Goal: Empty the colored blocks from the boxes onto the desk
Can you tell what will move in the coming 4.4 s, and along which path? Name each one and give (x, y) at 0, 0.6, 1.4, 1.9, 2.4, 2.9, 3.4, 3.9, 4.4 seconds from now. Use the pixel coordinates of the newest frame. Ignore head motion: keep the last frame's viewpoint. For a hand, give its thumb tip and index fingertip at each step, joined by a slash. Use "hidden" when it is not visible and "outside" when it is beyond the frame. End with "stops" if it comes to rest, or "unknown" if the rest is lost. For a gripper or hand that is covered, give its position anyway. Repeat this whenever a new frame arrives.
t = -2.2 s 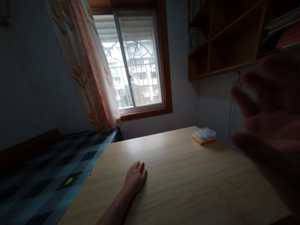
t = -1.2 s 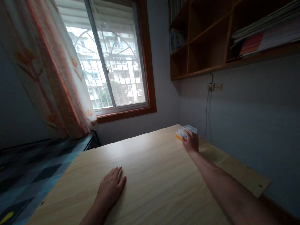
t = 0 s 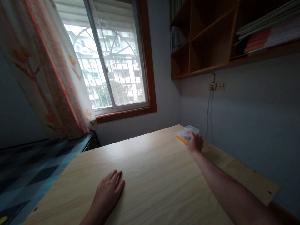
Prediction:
small clear plastic box: (185, 134) (157, 151) (140, 186) (138, 193) (141, 183) (141, 184) (128, 192) (131, 185) (146, 170)
bright yellow small blocks: hidden hidden hidden (136, 194) (141, 182) (145, 182) (139, 194) (141, 197) (141, 197)
left hand: (121, 180)/(121, 173) (124, 177)/(126, 167) (140, 191)/(144, 177) (130, 176)/(132, 185) (137, 185)/(137, 178) (146, 199)/(138, 178) (146, 200)/(140, 180) (147, 199)/(141, 179) (147, 203)/(144, 180)
right hand: (186, 136)/(187, 133) (161, 155)/(161, 149) (147, 197)/(144, 166) (148, 200)/(144, 179) (152, 189)/(146, 169) (155, 184)/(142, 174) (150, 189)/(135, 191) (151, 182)/(138, 182) (155, 174)/(152, 157)

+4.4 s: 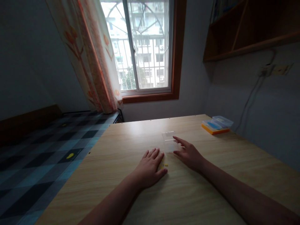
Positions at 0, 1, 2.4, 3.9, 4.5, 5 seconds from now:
small clear plastic box: (171, 144) (151, 138) (145, 138) stops
clear plastic box for pale yellow blocks: (223, 121) (223, 121) (221, 120) (167, 152) (167, 153) (165, 154)
left hand: (167, 171)/(164, 154) (148, 145)/(152, 142) (145, 146)/(141, 140) (163, 158)/(167, 148) (160, 149)/(160, 145) (152, 143)/(156, 146)
right hand: (175, 151)/(173, 136) (158, 143)/(156, 134) (218, 122)/(231, 117) (172, 161)/(169, 136) (173, 164)/(170, 137) (174, 166)/(169, 143)

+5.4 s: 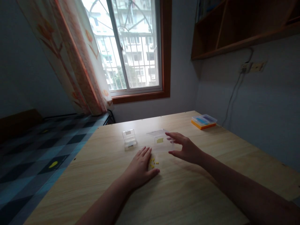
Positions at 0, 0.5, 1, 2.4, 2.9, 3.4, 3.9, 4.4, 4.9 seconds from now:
small clear plastic box: (130, 140) (130, 140) (130, 140) (130, 140) (129, 138) (131, 139) (125, 141) (116, 144) (106, 137)
clear plastic box for pale yellow blocks: (161, 143) (150, 152) (150, 152) (165, 138) (162, 139) (158, 139) (143, 137) (136, 135) (125, 131)
pale yellow small blocks: (160, 141) (155, 160) stops
left hand: (157, 170)/(152, 149) (160, 167)/(155, 151) (160, 166)/(155, 150) (159, 166)/(157, 149) (138, 148)/(136, 142) (141, 149)/(139, 142) (140, 148)/(138, 140) (133, 144)/(128, 139) (124, 137)/(116, 134)
right hand: (170, 152)/(165, 133) (170, 158)/(154, 152) (170, 154)/(155, 152) (171, 145)/(169, 132) (170, 146)/(167, 138) (165, 145)/(163, 143) (150, 145)/(148, 141) (152, 141)/(148, 135) (157, 132)/(155, 130)

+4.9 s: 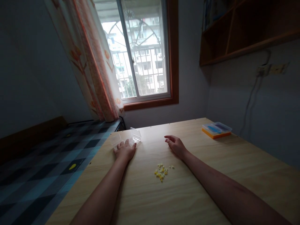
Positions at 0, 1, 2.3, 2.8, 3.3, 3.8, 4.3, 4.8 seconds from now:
small clear plastic box: (118, 143) (115, 136) (115, 139) stops
clear plastic box for pale yellow blocks: (135, 137) (130, 132) stops
clear plastic box for blue blocks: (214, 129) (214, 129) (212, 128) (212, 128) (211, 129) (209, 128) (208, 128) (179, 138)
blue small blocks: (214, 129) (214, 129) (212, 128) (212, 128) (211, 129) (209, 128) (208, 128) (179, 138)
left hand: (135, 143)/(127, 140) (131, 135)/(125, 133) (138, 149)/(135, 139) (140, 149)/(137, 139) (140, 149)/(137, 140) (140, 149)/(138, 141) (140, 149)/(138, 141) (147, 150)/(147, 141)
right hand: (166, 140)/(164, 137) (166, 140)/(164, 135) (212, 132)/(216, 125) (209, 133)/(212, 129) (210, 132)/(213, 128) (208, 131)/(211, 129) (207, 132)/(211, 130) (182, 143)/(184, 135)

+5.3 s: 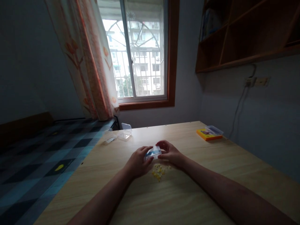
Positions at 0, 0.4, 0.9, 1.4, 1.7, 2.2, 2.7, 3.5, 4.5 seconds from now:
clear plastic box for blue blocks: (154, 153) (155, 153) (154, 153) (153, 154) (154, 155) (164, 146) (164, 152) (153, 160) (157, 146)
blue small blocks: (153, 154) (154, 152) (154, 153) (152, 154) (153, 156) (164, 146) (165, 157) (162, 165) (162, 165)
left hand: (151, 157)/(154, 147) (154, 157)/(156, 148) (154, 155)/(156, 148) (149, 146)/(150, 147) (141, 141)/(145, 149) (160, 168)/(158, 154) (166, 182)/(161, 156) (166, 180)/(162, 157) (157, 158)/(157, 152)
right hand: (158, 159)/(158, 145) (159, 159)/(155, 143) (159, 157)/(155, 143) (160, 158)/(159, 137) (161, 161)/(155, 143) (171, 157)/(163, 138) (173, 159)/(161, 144) (175, 158)/(153, 159) (163, 155)/(162, 147)

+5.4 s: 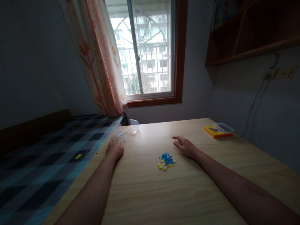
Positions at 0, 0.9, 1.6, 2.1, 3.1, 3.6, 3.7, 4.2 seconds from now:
clear plastic box with dark contents: (225, 128) (225, 128) (224, 126) (223, 126) (165, 139) (168, 142) stops
left hand: (123, 144)/(121, 140) (124, 142)/(120, 137) (138, 142)/(140, 140) (139, 142)/(141, 143) (157, 140)/(157, 133) (168, 145)/(168, 139) (168, 143)/(168, 140) (167, 139)/(167, 142)
right hand: (175, 143)/(172, 139) (175, 143)/(172, 138) (224, 128)/(230, 122) (221, 129)/(229, 124) (171, 146)/(170, 129) (171, 145)/(169, 131) (171, 143)/(169, 133) (170, 140)/(171, 132)

